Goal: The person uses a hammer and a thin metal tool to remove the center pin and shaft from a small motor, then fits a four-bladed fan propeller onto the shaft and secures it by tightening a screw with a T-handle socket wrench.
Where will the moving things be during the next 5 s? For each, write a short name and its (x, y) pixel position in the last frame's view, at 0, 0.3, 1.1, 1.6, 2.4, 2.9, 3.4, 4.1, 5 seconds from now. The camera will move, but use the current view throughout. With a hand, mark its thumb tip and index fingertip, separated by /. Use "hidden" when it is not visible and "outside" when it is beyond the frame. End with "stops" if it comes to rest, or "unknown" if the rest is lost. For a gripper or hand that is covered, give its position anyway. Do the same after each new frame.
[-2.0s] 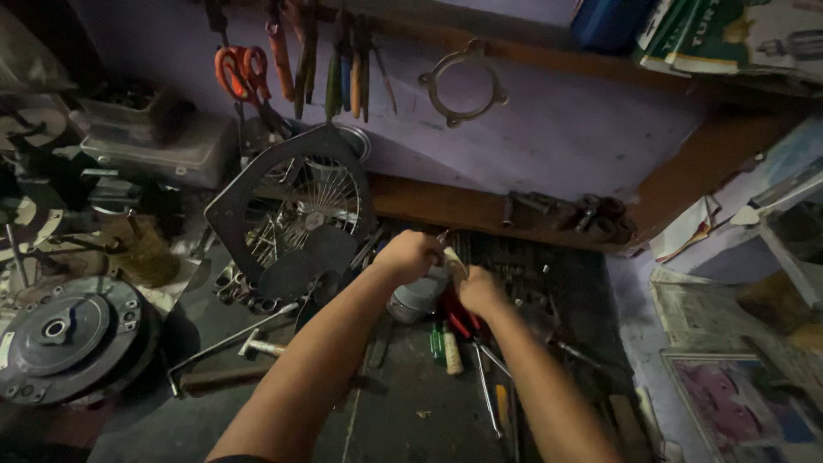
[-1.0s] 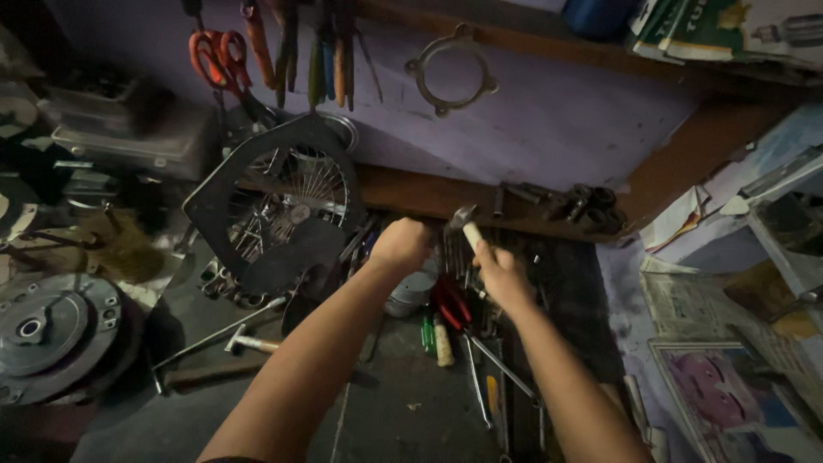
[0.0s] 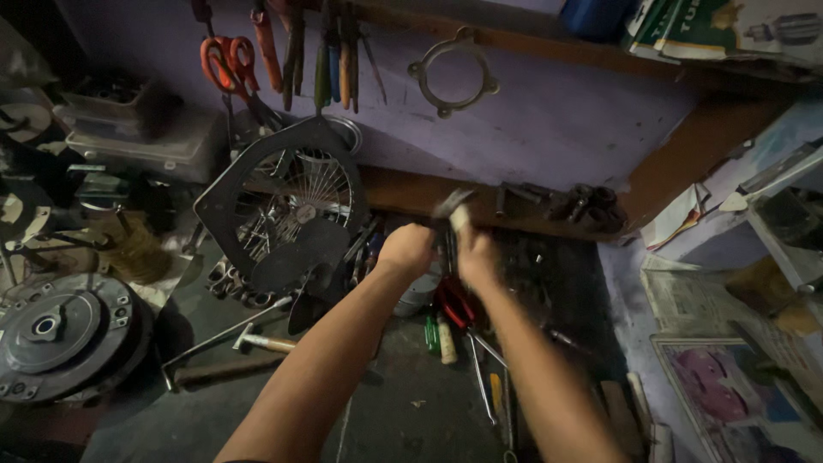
hammer with cream handle: (459, 221) (450, 274) (483, 272) stops
small grey motor: (419, 289) (420, 288) (419, 288) (410, 284) (398, 277) (420, 301) (424, 296) (417, 299) (422, 294)
left hand: (430, 253)/(424, 256) (427, 252)/(424, 252) (425, 260)/(427, 252) (433, 256)/(431, 259) (455, 260)/(449, 250) (429, 267)/(425, 258) (425, 259)/(427, 257) (424, 262)/(424, 260) (430, 258)/(428, 259)
right hand: (461, 233)/(462, 244) (455, 277)/(463, 289) (412, 298)/(419, 264) (420, 276)/(436, 258) (423, 286)/(423, 256) (409, 298)/(433, 262) (417, 322)/(421, 315) (417, 304)/(429, 268) (401, 317)/(420, 262)

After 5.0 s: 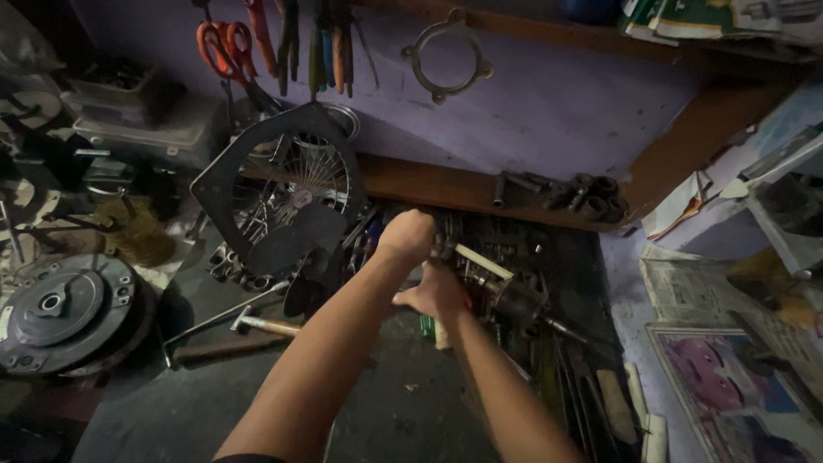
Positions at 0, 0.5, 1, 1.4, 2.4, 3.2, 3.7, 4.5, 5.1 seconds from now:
right hand: (391, 298)/(411, 245) (425, 276)/(439, 253) (409, 286)/(424, 251) (403, 291)/(429, 248) (409, 278)/(432, 241) (406, 277)/(426, 257) (404, 276)/(426, 247) (412, 279)/(432, 247) (404, 280)/(419, 246)

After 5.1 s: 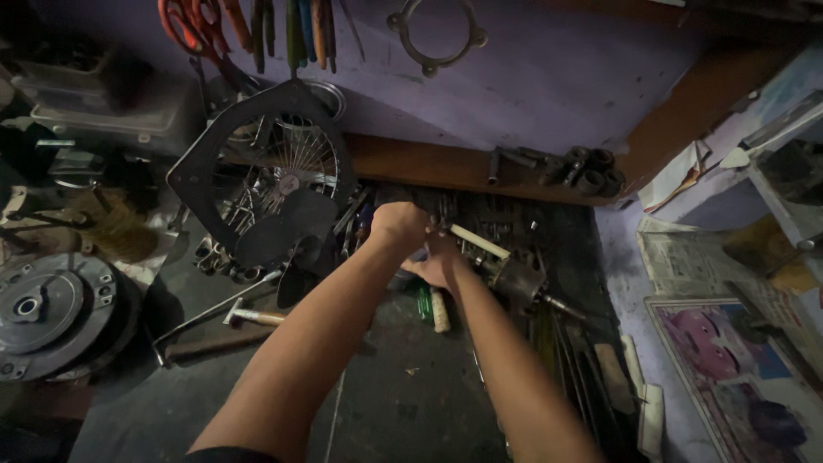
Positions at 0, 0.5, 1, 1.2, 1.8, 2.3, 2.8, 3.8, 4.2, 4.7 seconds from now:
right hand: (399, 266)/(413, 229) (411, 268)/(422, 252) (404, 274)/(432, 231) (399, 275)/(426, 234) (397, 276)/(434, 233) (401, 280)/(425, 238) (422, 269)/(430, 243) (398, 273)/(422, 235) (423, 274)/(431, 246) (414, 267)/(421, 239)

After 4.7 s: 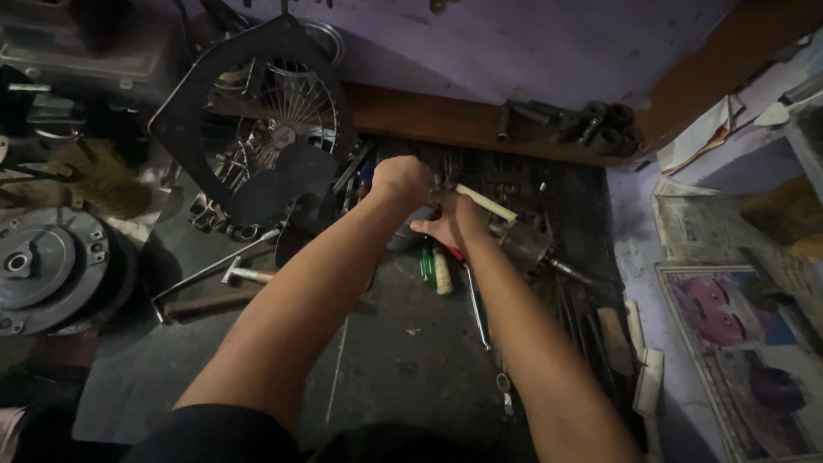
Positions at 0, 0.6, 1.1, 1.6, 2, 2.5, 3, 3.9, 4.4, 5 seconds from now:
hammer with cream handle: (481, 201) (468, 191) (451, 189) (472, 190) (444, 215) (455, 205) (459, 197) (463, 180) (447, 196) (454, 211)
small grey motor: (413, 226) (414, 221) (414, 220) (413, 219) (397, 221) (399, 216) (402, 212) stops
left hand: (419, 190)/(417, 189) (419, 187)/(419, 188) (418, 192)/(418, 192) (431, 186)/(421, 177) (410, 174)/(404, 176) (395, 207)/(409, 176) (391, 200)/(388, 185) (386, 187)/(385, 181) (400, 206)/(407, 178) (389, 197)/(406, 178)
right hand: (417, 229)/(424, 200) (475, 214)/(489, 187) (469, 201)/(474, 201) (480, 210)/(472, 223) (460, 228)/(459, 244) (473, 222)/(465, 239) (471, 214)/(461, 233) (474, 203)/(463, 222) (457, 214)/(453, 231) (467, 229)/(463, 248)

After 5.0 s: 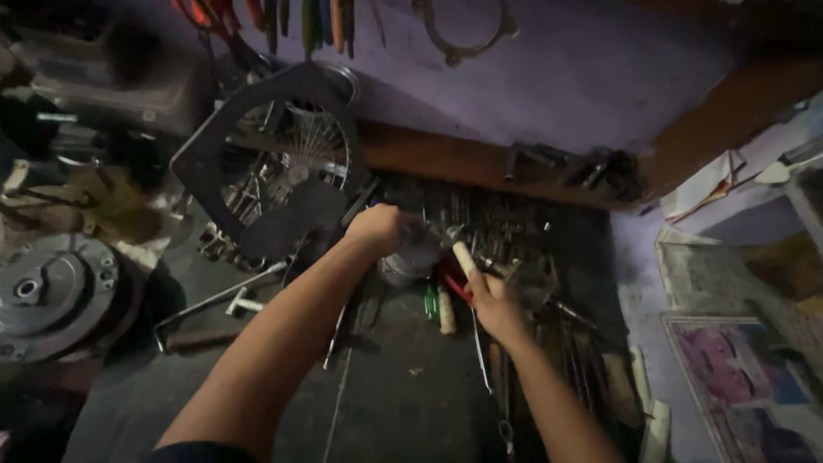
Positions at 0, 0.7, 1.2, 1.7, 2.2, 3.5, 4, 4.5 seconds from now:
hammer with cream handle: (464, 257) (497, 230) (478, 274) (490, 239) (465, 233) (469, 257) stops
thin metal tool: (413, 229) (414, 227) (412, 224) (394, 238) (374, 230) hidden hidden hidden
left hand: (398, 239)/(416, 220) (398, 237)/(410, 219) (394, 239)/(406, 216) (374, 248)/(384, 242) (368, 230)/(365, 227) (408, 268)/(395, 248) (408, 262)/(395, 244) (411, 263)/(399, 252)
right hand: (475, 273)/(470, 291) (506, 251)/(491, 268) (489, 289)/(483, 308) (499, 269)/(474, 278) (473, 257)/(457, 271) (448, 284)/(448, 269) (458, 298)/(448, 280) (459, 304)/(455, 285)

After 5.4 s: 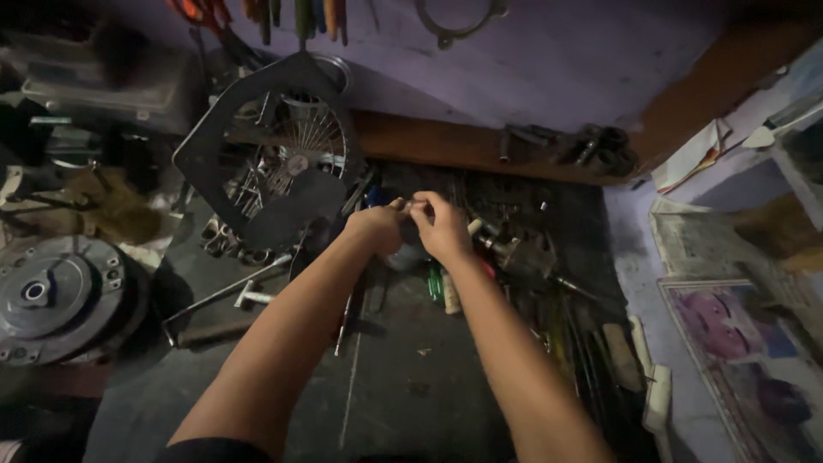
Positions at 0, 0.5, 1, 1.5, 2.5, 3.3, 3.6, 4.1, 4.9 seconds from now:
small grey motor: (408, 246) (401, 243) (409, 239) (416, 242) (417, 238) (423, 244) (425, 243) (422, 245) hidden
four-bladed fan propeller: (297, 220) (297, 220) (320, 212) (359, 171) (457, 188) (492, 194) (482, 203) (462, 202) (425, 205)
left hand: (388, 241)/(410, 205) (379, 271)/(392, 219) (318, 217)/(310, 219) (339, 167)/(328, 159) (428, 143)/(425, 137) (430, 216)/(430, 204) (422, 221)/(426, 207) (425, 221)/(424, 208) (420, 220)/(414, 212)
right hand: (413, 207)/(419, 193) (414, 208)/(417, 206) (416, 213)/(417, 209) (427, 219)/(425, 204) (496, 210)/(498, 198) (522, 201)/(522, 199) (506, 208)/(504, 212) (488, 214)/(492, 218) (459, 236)/(454, 223)

